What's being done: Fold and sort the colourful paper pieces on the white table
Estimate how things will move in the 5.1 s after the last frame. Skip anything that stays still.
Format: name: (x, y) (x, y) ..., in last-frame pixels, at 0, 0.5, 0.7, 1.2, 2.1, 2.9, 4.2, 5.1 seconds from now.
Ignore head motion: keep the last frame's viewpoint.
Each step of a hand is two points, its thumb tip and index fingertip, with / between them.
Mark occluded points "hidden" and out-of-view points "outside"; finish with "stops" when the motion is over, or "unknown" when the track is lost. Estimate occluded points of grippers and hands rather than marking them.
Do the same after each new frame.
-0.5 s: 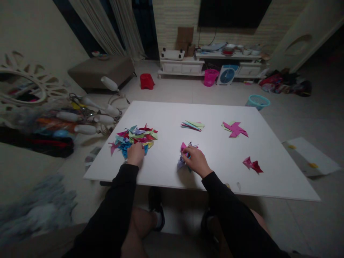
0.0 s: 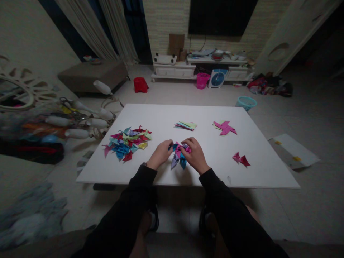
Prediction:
blue paper crane: (175, 147) (182, 145) (183, 144) (185, 148) (183, 140) (188, 139) (200, 143) (236, 164)
left hand: (172, 148)/(174, 148) (180, 149)/(183, 147) (180, 148)/(184, 145) (182, 151)/(186, 148) (185, 145)/(179, 142) (188, 142)/(183, 142) (187, 141)/(184, 141) (179, 143)/(179, 142)
right hand: (182, 147)/(180, 145) (185, 149)/(182, 147) (186, 148)/(183, 146) (186, 150)/(184, 150) (185, 143)/(185, 144) (189, 142)/(188, 144) (202, 145)/(202, 146) (232, 155)/(232, 155)

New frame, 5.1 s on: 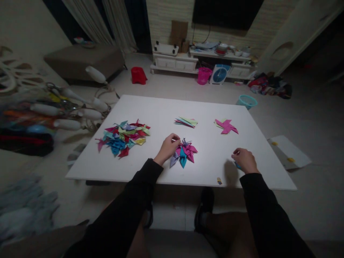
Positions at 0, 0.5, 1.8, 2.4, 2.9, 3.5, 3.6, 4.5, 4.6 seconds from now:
yellow paper crane: (140, 141) hidden (189, 135) (193, 142) (190, 145) (188, 147) stops
left hand: (181, 141)/(180, 140) (153, 144)/(148, 141) (185, 147)/(190, 139) (190, 153)/(195, 147) (187, 146)/(189, 144) (186, 149)/(189, 148) (186, 149)/(188, 148) stops
right hand: (233, 155)/(233, 155) (195, 149)/(197, 150) (196, 143)/(196, 138) (196, 146)/(193, 145) (193, 147)/(192, 148) (190, 148)/(188, 149) stops

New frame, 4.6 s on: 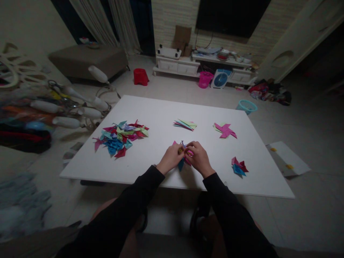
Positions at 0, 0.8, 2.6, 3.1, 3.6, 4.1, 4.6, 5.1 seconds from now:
yellow paper crane: (184, 151) (185, 151) (231, 162) (231, 164) stops
teal paper crane: hidden hidden hidden hidden hidden (159, 135) (189, 150) (190, 151)
left hand: (183, 152)/(185, 153) (183, 151)/(185, 152) (181, 148)/(183, 147) (153, 143)/(148, 142) (143, 147)/(136, 146) (158, 142)/(159, 142) (185, 154)/(187, 155) (185, 155)/(188, 156)
right hand: (186, 152)/(185, 154) (187, 152)/(185, 151) (235, 160)/(237, 163) (213, 154)/(214, 153) (207, 151)/(207, 152) (205, 151)/(205, 153) (193, 149)/(192, 146) (191, 154)/(189, 152)

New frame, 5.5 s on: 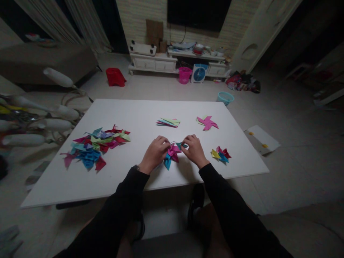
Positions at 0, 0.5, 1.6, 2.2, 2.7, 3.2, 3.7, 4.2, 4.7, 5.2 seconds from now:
teal paper crane: (180, 145) (229, 145) (224, 148) stops
red paper crane: (100, 164) (100, 164) (100, 164) (121, 153) (139, 143) (166, 143) (165, 147) (167, 145) (168, 145) (170, 147)
left hand: (169, 149)/(171, 149) (164, 144)/(167, 145) (144, 149)/(143, 146) (115, 161)/(107, 162) (137, 147)/(138, 147) (163, 147)/(165, 147) (163, 150)/(165, 148) (166, 145)/(167, 143) (167, 147)/(168, 145) (167, 146)/(166, 144)
right hand: (182, 145)/(182, 146) (231, 144)/(230, 145) (189, 146)/(189, 146) (166, 150)/(166, 152) (168, 149)/(168, 150) (170, 143)/(169, 138) (169, 147)/(167, 148) (171, 144)/(169, 145) (170, 148)/(169, 148) (172, 147)/(171, 149)

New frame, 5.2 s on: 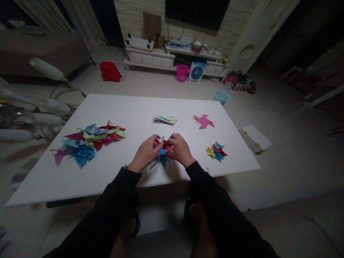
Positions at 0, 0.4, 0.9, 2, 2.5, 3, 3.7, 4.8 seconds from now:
red paper crane: (166, 144) (199, 138) (207, 145) stops
left hand: (163, 143)/(161, 141) (159, 141)/(159, 137) (160, 142)/(162, 138) (119, 147)/(114, 145) (121, 146)/(115, 144) (134, 142)/(130, 140) (164, 153)/(170, 147) (163, 154)/(171, 146)
right hand: (168, 144)/(167, 146) (202, 138)/(201, 139) (210, 144)/(211, 144) (183, 139)/(184, 140) (186, 138)/(186, 140) (184, 139)/(183, 141) (170, 140)/(170, 139) (170, 143)/(168, 143)

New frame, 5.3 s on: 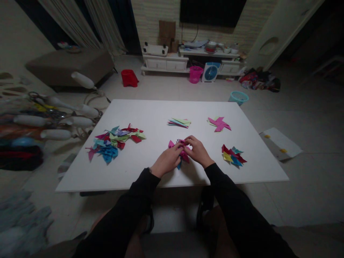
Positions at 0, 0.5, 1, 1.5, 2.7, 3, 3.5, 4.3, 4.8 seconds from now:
magenta paper crane: (183, 143) (183, 143) (185, 142) (227, 142) (229, 148) stops
light green paper crane: (123, 139) (123, 139) (123, 139) hidden hidden hidden hidden (154, 128) (176, 133)
left hand: (179, 157)/(186, 151) (180, 157)/(186, 151) (181, 158)/(188, 153) (178, 152)/(184, 147) (146, 146)/(141, 140) (145, 148)/(139, 140) (150, 141)/(145, 137) (156, 134)/(155, 133) (176, 145)/(176, 143)
right hand: (185, 146)/(183, 146) (185, 146)/(183, 147) (189, 143)/(187, 144) (229, 140)/(230, 142) (205, 139)/(206, 140) (205, 139)/(205, 141) (206, 139)/(206, 141) (200, 140)/(200, 142) (187, 141)/(187, 139)

